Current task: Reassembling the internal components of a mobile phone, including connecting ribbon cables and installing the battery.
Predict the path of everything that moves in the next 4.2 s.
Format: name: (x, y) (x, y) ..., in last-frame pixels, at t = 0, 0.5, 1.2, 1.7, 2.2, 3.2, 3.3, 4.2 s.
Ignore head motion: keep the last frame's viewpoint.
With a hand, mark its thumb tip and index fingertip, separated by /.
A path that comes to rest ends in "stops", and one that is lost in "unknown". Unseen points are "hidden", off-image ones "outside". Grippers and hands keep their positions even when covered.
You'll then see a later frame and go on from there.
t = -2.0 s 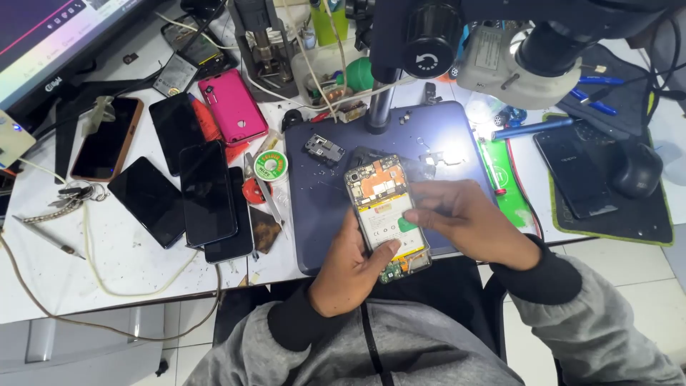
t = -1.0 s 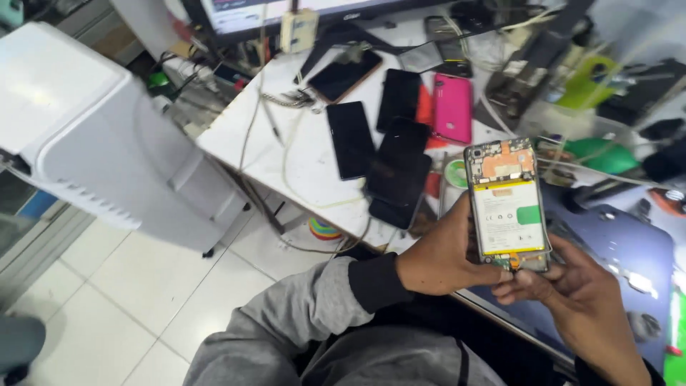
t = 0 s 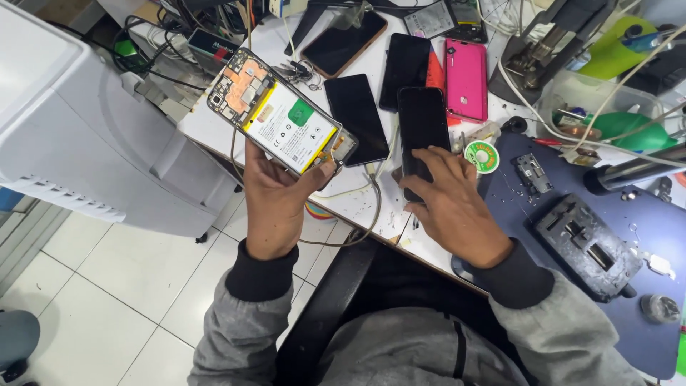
opened smartphone with exposed battery: (282, 118) (289, 120) (296, 130) (303, 129) (305, 130) (434, 110) (440, 109) (425, 102)
white charging cable: (345, 192) (345, 192) (345, 192) (345, 192) (345, 192) (461, 207) (463, 209) (460, 217)
black smartphone with glossy screen: (424, 134) (425, 129) (436, 134) (438, 141) (438, 141) (447, 179) stops
left hand: (329, 166)/(277, 118) (334, 166)/(287, 119) (341, 172)/(295, 130) (346, 175)/(302, 134) (349, 175)/(303, 131) (463, 145)/(436, 112) (470, 146)/(443, 111) (468, 159)/(421, 104)
right hand: (412, 209)/(404, 188) (379, 131)/(389, 134) (392, 118)/(396, 123) (397, 110)/(399, 113) (395, 112)/(394, 114) (483, 164)/(465, 167) (484, 164)/(467, 167) (485, 171)/(465, 176)

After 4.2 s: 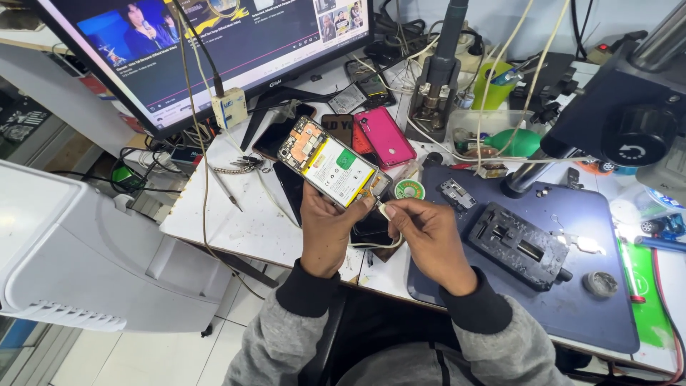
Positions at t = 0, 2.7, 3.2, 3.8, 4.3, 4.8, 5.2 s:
opened smartphone with exposed battery: (333, 166) (300, 182) (313, 188) (359, 184) (374, 175) (386, 190) (390, 195)
white charging cable: (386, 246) hidden (409, 209) (402, 254) (414, 245) (440, 253) (454, 230)
left hand: (375, 199)/(335, 167) (329, 207)/(311, 182) (348, 208)/(330, 180) (397, 219)/(394, 207) (423, 218)/(416, 201) (415, 229)/(403, 200) (416, 230)/(402, 204)

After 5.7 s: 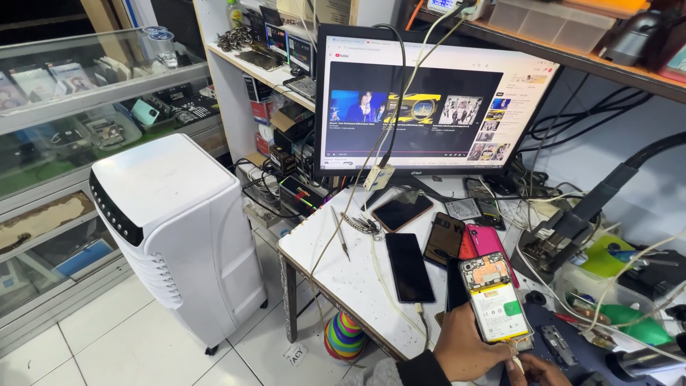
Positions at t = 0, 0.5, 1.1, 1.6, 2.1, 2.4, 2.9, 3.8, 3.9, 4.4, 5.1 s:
opened smartphone with exposed battery: (495, 301) (493, 298) (497, 283) (522, 276) (525, 256) stops
white charging cable: (519, 367) (515, 364) (510, 360) (503, 356) (501, 350) stops
left hand: (513, 347)/(501, 309) (510, 341)/(500, 307) (525, 326)/(508, 296) (510, 242)/(519, 236) (512, 232)/(517, 217) (514, 232)/(516, 217) (519, 232)/(522, 220) stops
right hand: (507, 358)/(506, 361) (513, 354)/(530, 349) (535, 338)/(519, 317) (537, 317)/(562, 306) (535, 303)/(566, 285) (536, 302)/(560, 282) stops

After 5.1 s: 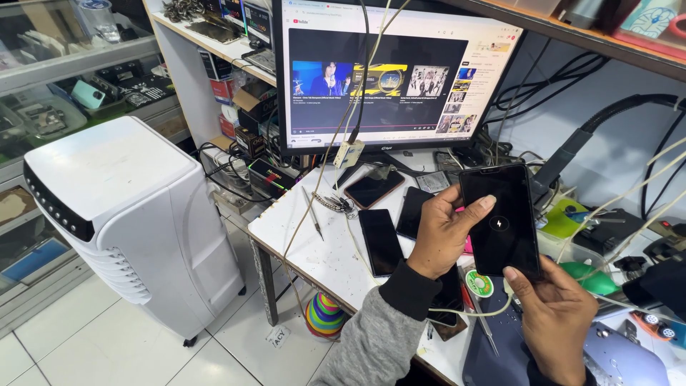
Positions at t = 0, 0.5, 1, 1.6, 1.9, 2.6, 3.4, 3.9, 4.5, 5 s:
opened smartphone with exposed battery: (499, 222) (501, 222) (500, 222) (525, 257) (537, 287) (531, 309) (527, 310) (539, 320) stops
white charging cable: (481, 314) (482, 314) (482, 314) (482, 343) (477, 355) (466, 366) (465, 367) (471, 378) stops
left hand: (491, 200)/(493, 194) (492, 202)/(493, 192) (492, 201)/(495, 192) (518, 227)/(517, 222) (542, 261)/(541, 258) (546, 298)/(547, 291) (551, 300)/(539, 296) (555, 302)/(535, 302) (554, 303)/(528, 298) (555, 303)/(536, 300)
right hand: (509, 272)/(528, 248) (510, 272)/(528, 248) (509, 272)/(529, 248) (506, 296)/(518, 281) (511, 320)/(524, 314) (511, 359)/(521, 352) (512, 356)/(523, 344) stops

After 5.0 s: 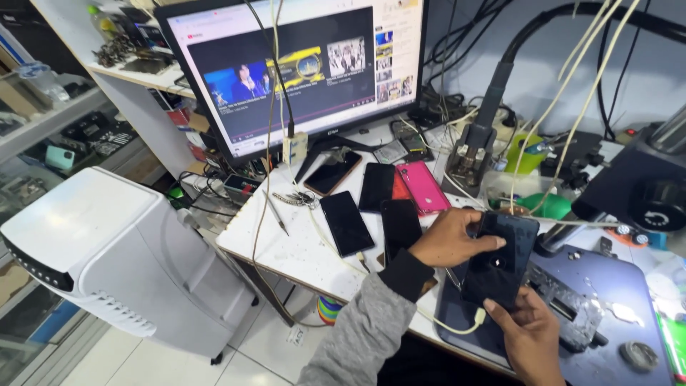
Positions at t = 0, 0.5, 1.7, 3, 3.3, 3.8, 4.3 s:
opened smartphone with exposed battery: (499, 261) (502, 259) (498, 257) (502, 258) (503, 260) (516, 242) (510, 236)
white charging cable: (452, 329) (455, 327) (448, 324) (455, 327) (453, 327) (457, 311) (454, 307)
left hand: (504, 236)/(489, 238) (499, 238)/(502, 230) (503, 241)/(499, 236) (502, 238)/(496, 235) (504, 239)/(505, 230) (501, 263)/(515, 206) (497, 260)/(509, 204)
right hand: (487, 297)/(493, 282) (482, 299)/(495, 296) (484, 297)/(494, 290) (491, 297)/(500, 284) (485, 298)/(499, 290) (490, 280)/(504, 272) (490, 276)/(504, 265)

